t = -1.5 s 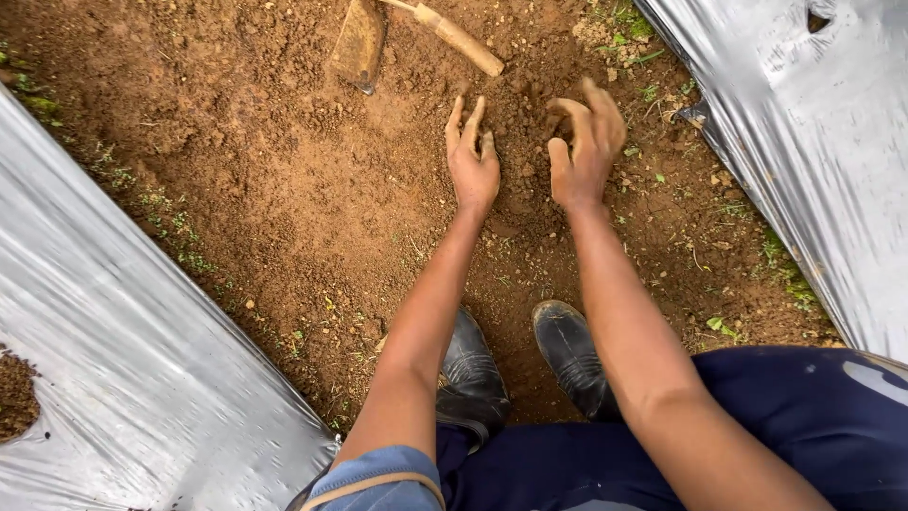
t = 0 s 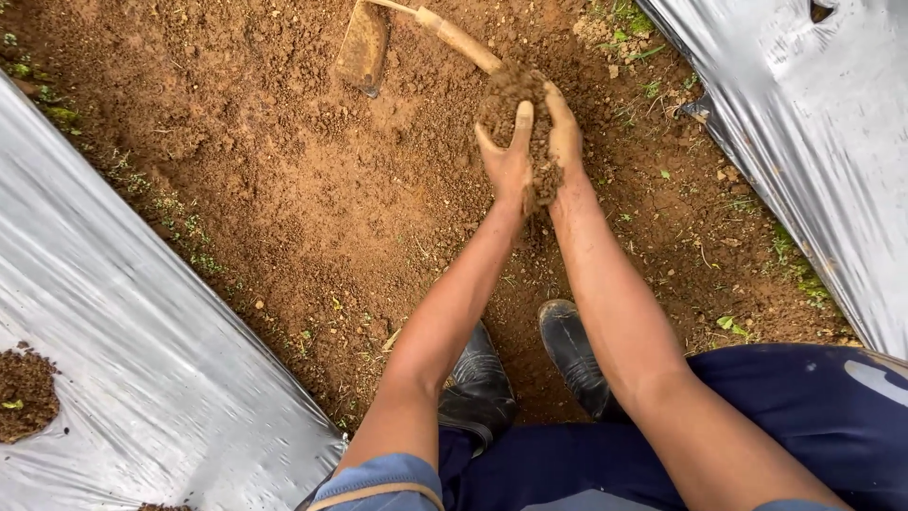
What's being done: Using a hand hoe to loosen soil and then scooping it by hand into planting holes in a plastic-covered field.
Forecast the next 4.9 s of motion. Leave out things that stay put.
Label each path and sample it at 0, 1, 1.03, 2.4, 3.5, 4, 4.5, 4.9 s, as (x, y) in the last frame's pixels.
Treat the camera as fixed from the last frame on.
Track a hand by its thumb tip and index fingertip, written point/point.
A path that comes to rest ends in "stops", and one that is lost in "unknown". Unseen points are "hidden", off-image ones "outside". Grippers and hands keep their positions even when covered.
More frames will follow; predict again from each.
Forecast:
left hand: (525, 110)/(473, 125) (513, 124)/(477, 111) (516, 126)/(480, 115) (519, 153)/(506, 135) (505, 99)/(507, 119) (517, 126)/(487, 105) (493, 111)/(461, 115) (517, 102)/(483, 64)
right hand: (548, 92)/(531, 89) (528, 122)/(536, 89) (531, 122)/(533, 92) (548, 160)/(545, 134) (566, 81)/(554, 104) (547, 111)/(549, 75) (531, 105)/(543, 107) (538, 88)/(528, 65)

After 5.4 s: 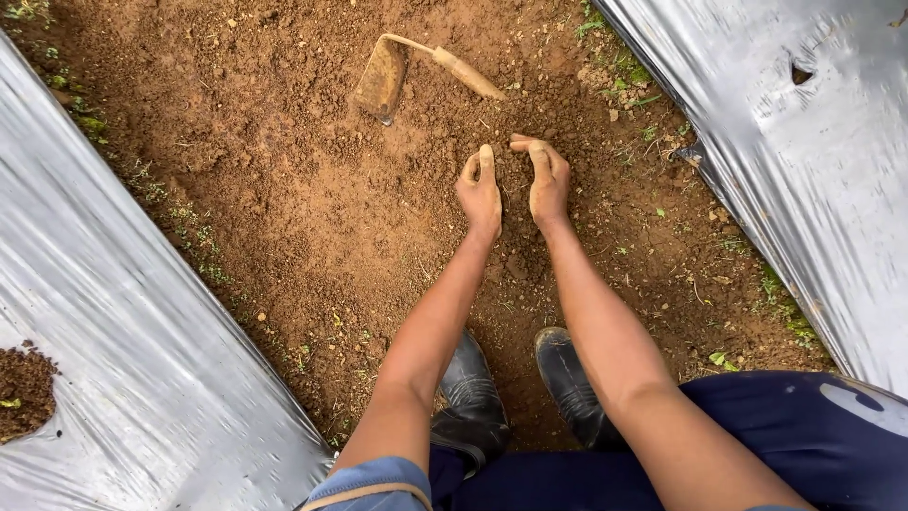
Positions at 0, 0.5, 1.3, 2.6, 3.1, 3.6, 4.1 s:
left hand: (491, 152)/(486, 140) (497, 164)/(493, 146) (486, 138)/(473, 152) (492, 138)/(494, 159) (504, 147)/(477, 150) (495, 188)/(469, 176) (539, 165)/(524, 149)
right hand: (535, 139)/(512, 138) (529, 163)/(520, 143) (557, 129)/(554, 142) (565, 136)/(548, 143) (531, 139)/(526, 138) (564, 181)/(570, 166) (570, 167)/(561, 165)

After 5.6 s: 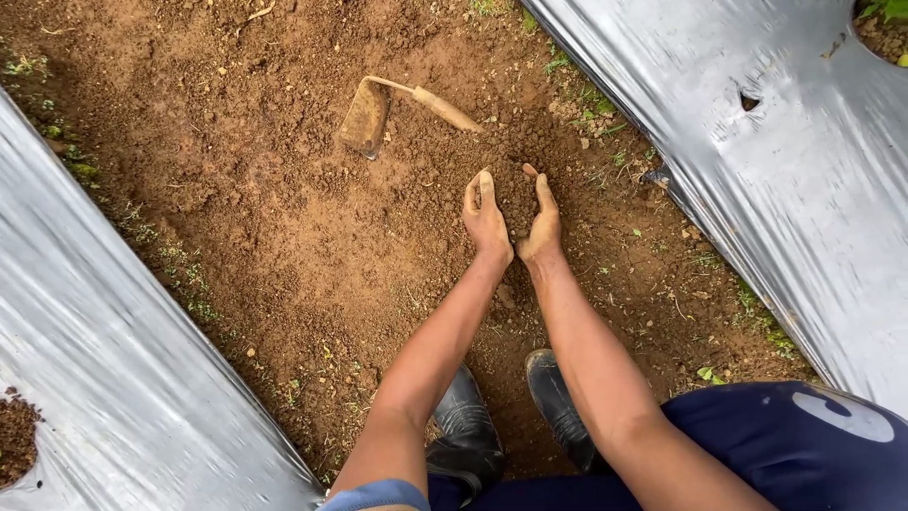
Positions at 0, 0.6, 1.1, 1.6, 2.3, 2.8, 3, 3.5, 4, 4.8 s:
handful of brown soil: (515, 206) (518, 152) outside outside outside outside outside outside outside outside
left hand: (487, 174)/(487, 168) (472, 126)/(485, 120) outside outside outside outside outside outside outside (505, 202)/(501, 187)
right hand: (542, 174)/(522, 162) (542, 123)/(528, 108) outside outside outside unknown

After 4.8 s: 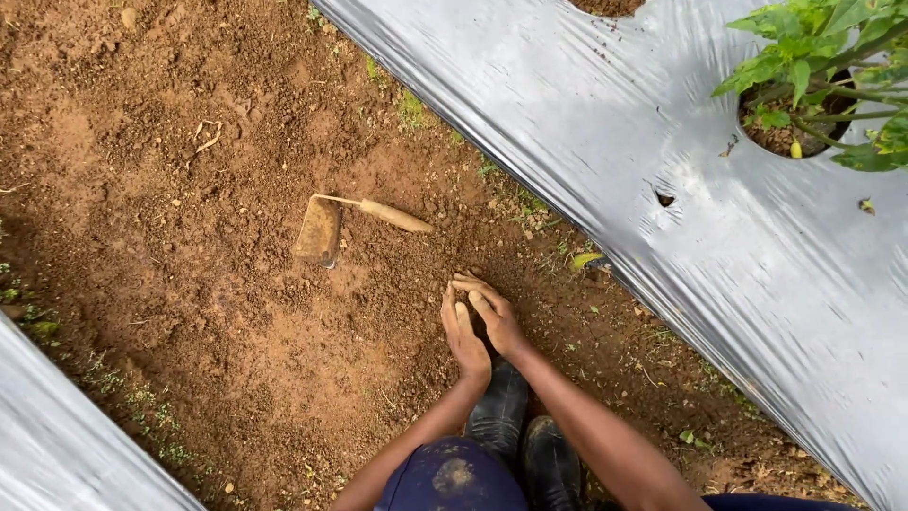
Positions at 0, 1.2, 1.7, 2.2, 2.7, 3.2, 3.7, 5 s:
handful of brown soil: (472, 309) (626, 40) outside (621, 25) (567, 27) hidden hidden hidden
left hand: (460, 303)/(456, 285) outside outside (593, 29)/outside (531, 117)/(530, 89) (367, 409)/(342, 378) (363, 408)/(337, 376) (428, 285)/(424, 272)
right hand: (470, 289)/(452, 277) (693, 44)/(682, 11) unknown

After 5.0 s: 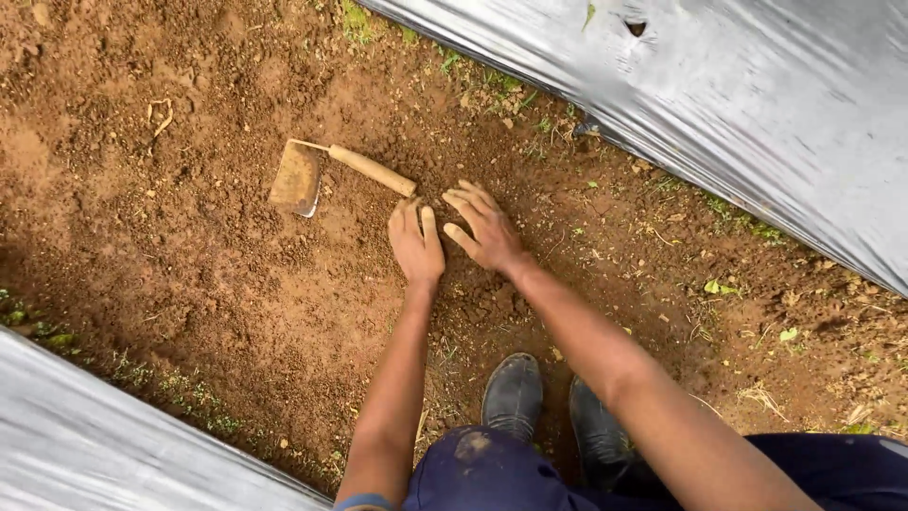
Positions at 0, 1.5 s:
left hand: (426, 208)/(419, 200) (436, 225)/(431, 231)
right hand: (451, 218)/(448, 192) (483, 183)/(463, 216)

